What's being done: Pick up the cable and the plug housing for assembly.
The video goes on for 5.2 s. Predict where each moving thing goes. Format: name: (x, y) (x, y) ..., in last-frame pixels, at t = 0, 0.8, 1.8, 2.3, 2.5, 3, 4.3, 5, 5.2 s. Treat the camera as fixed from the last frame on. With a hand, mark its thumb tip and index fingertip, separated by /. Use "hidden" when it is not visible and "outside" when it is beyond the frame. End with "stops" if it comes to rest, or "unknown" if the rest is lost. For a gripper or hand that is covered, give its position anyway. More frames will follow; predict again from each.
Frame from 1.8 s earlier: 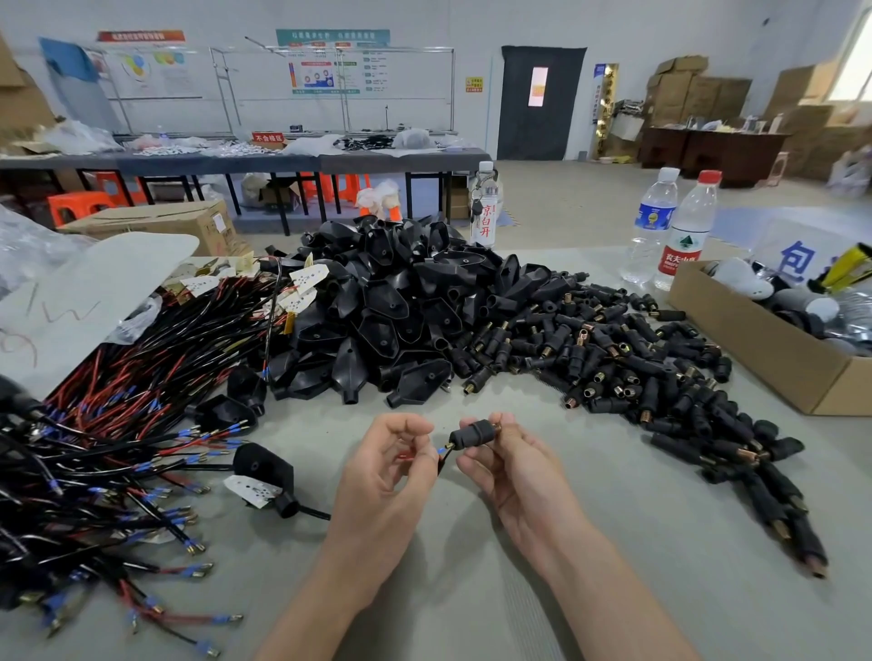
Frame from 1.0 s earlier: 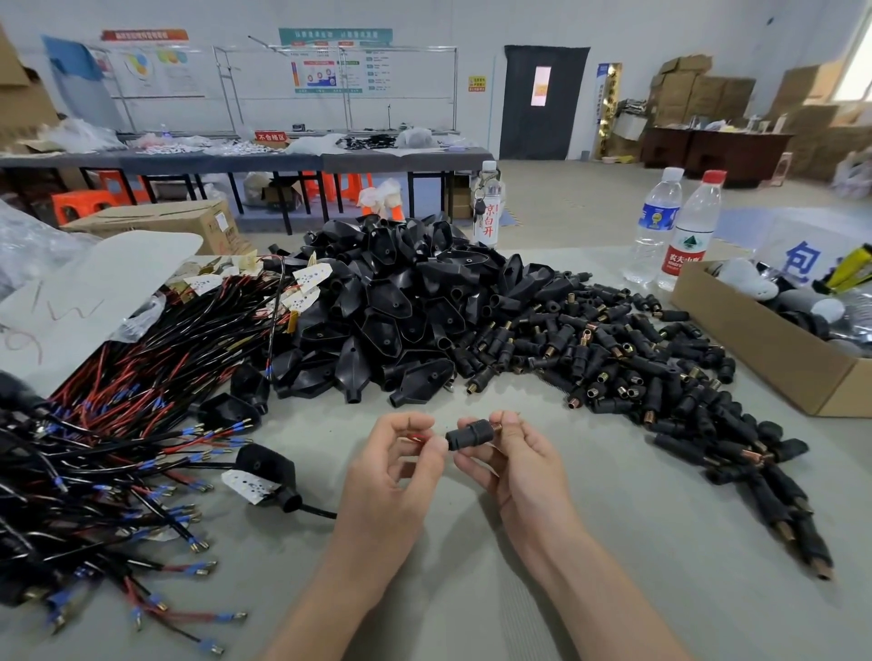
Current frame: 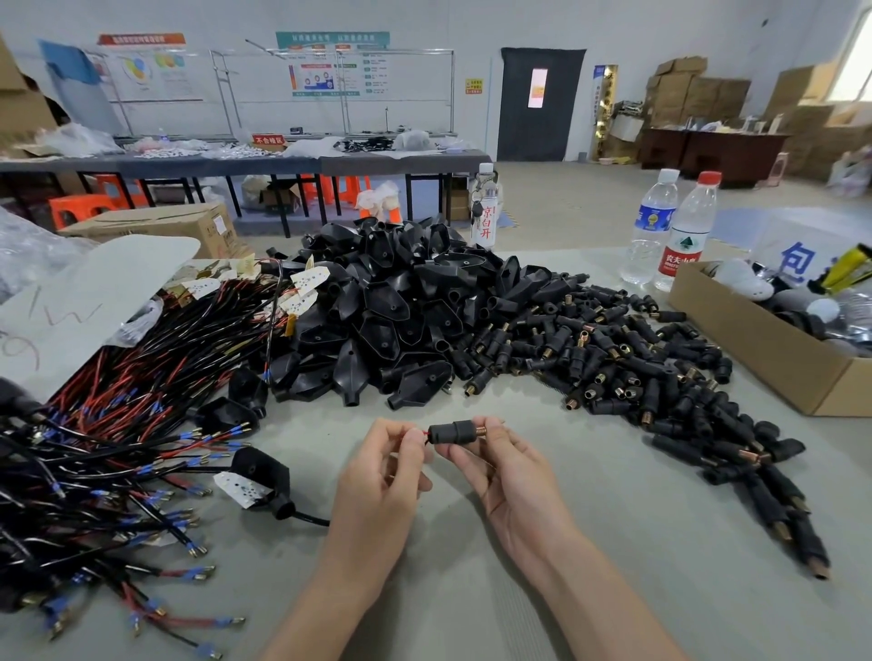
black cylindrical plug sleeve with brass tip: (452, 432) (450, 425) (455, 430) (441, 440) (448, 443) (475, 428) (476, 425) (450, 434) (479, 424)
black cable with plastic housing and circuit board: (262, 478) (261, 478) (230, 489) (224, 488) (227, 488) (255, 489) (273, 479) (279, 475) (291, 465)
left hand: (417, 430)/(428, 447) (412, 429)/(424, 450) (430, 443)/(436, 428) (438, 453)/(437, 442) (442, 452)/(436, 444) (438, 460)/(432, 452) (427, 461)/(421, 452) (418, 459)/(414, 449) (404, 455)/(402, 452)
right hand: (485, 418)/(460, 425) (486, 414)/(456, 417) (480, 410)/(470, 414) (492, 403)/(473, 411) (503, 401)/(484, 407) (502, 405)/(481, 406) (497, 405)/(473, 406) (474, 409)/(445, 404) (500, 404)/(474, 395)

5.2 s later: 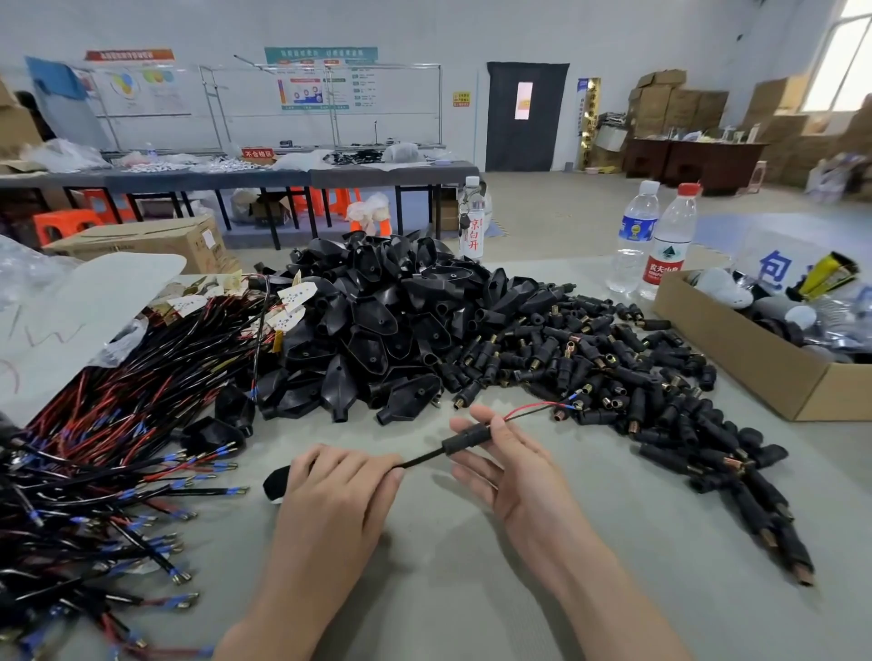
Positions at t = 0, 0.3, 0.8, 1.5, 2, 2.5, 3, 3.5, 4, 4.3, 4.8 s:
black cylindrical plug sleeve with brass tip: (467, 439) (455, 444) (427, 454) (415, 467) (419, 470) (426, 466) (435, 461) (431, 442) (436, 453) (439, 458) (429, 465)
black cable with plastic housing and circuit board: (278, 485) (391, 472) (378, 496) (380, 495) (378, 504) (382, 503) (371, 485) (374, 476) (377, 484) (378, 490) (372, 491)
left hand: (393, 472)/(391, 469) (398, 476)/(393, 460) (400, 477)/(399, 474) (407, 485)/(406, 472) (410, 487)/(408, 472) (416, 487)/(410, 470) (400, 482)/(393, 455) (379, 447)/(371, 439) (380, 451)/(385, 464) (391, 457)/(393, 468) (382, 452)/(385, 461)
right hand: (489, 419)/(462, 409) (476, 422)/(450, 416) (449, 432)/(426, 426) (475, 422)/(455, 430) (493, 417)/(474, 422) (453, 436)/(433, 450) (462, 439)/(451, 441) (457, 437)/(450, 429) (461, 429)/(438, 439) (461, 428)/(434, 441) (452, 435)/(424, 453)

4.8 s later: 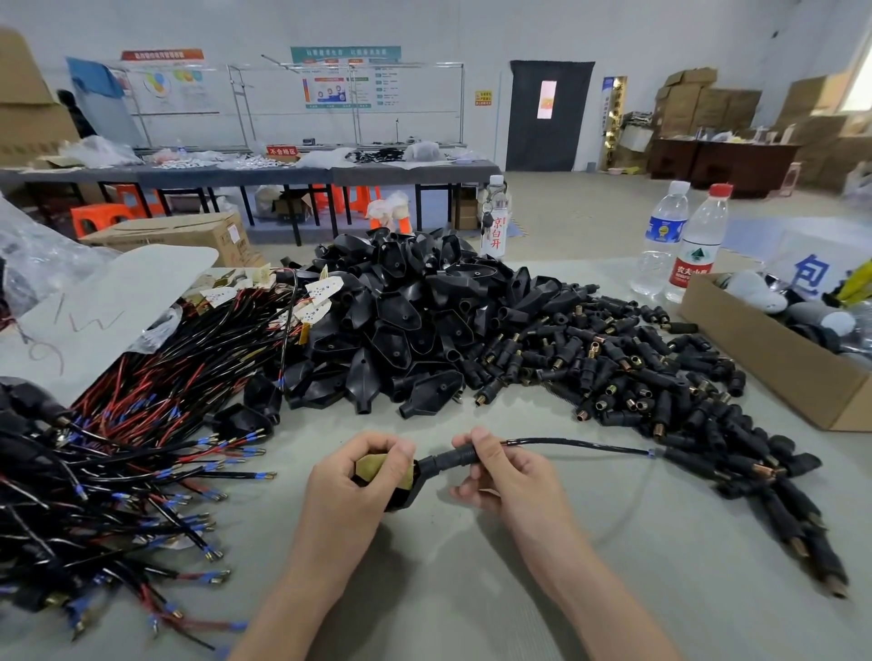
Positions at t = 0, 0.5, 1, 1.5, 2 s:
black cylindrical plug sleeve with brass tip: (454, 459) (442, 464) (439, 460) (441, 434) (88, 434)
black cable with plastic housing and circuit board: (396, 482) (400, 483) (396, 481) (385, 427) outside
left hand: (407, 444)/(409, 453) (396, 431)/(402, 449) (392, 428)/(402, 452) (371, 417)/(395, 419) (143, 418)/(168, 448)
right hand: (477, 431)/(448, 448) (458, 434)/(432, 446) (471, 431)/(460, 449) (477, 426)/(462, 435) (197, 494)/(158, 497)

